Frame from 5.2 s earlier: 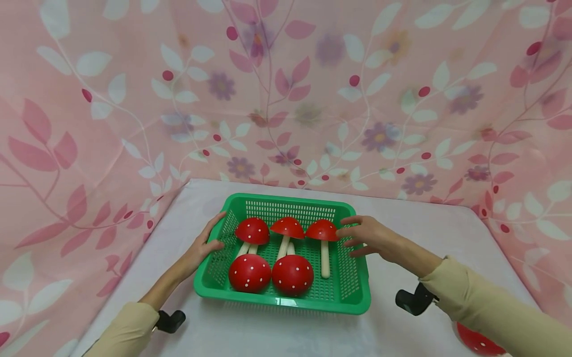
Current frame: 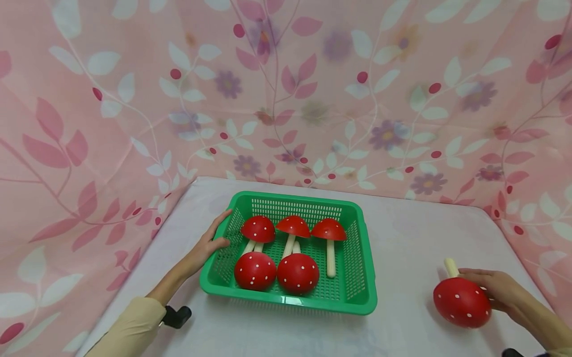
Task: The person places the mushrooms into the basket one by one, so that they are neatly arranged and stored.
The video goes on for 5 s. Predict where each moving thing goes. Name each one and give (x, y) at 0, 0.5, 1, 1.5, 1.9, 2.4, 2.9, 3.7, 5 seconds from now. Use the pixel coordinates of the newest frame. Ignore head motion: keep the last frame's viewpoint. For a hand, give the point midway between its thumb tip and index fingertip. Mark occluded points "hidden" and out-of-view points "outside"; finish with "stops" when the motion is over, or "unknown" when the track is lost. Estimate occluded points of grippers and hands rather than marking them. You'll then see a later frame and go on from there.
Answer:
red toy mushroom with white spots: hidden hidden (421, 275) (399, 268) (390, 261) (365, 262) (348, 266) (339, 276) (336, 277)

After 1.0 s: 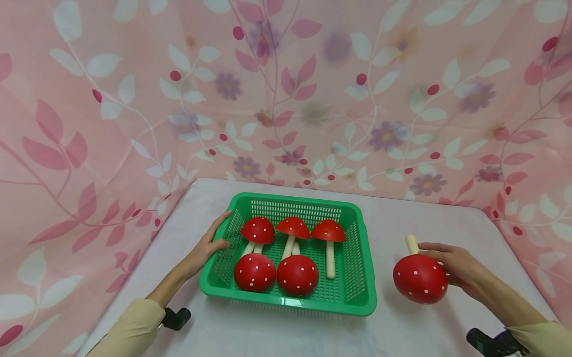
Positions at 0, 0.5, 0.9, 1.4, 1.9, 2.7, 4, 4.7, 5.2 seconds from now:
red toy mushroom with white spots: (420, 276) (399, 269) (389, 262) (365, 263) (347, 267) (338, 277) stops
right hand: (423, 252) (401, 246) (388, 238) (364, 241) (347, 243) (339, 259) (335, 259) (329, 262) (325, 264)

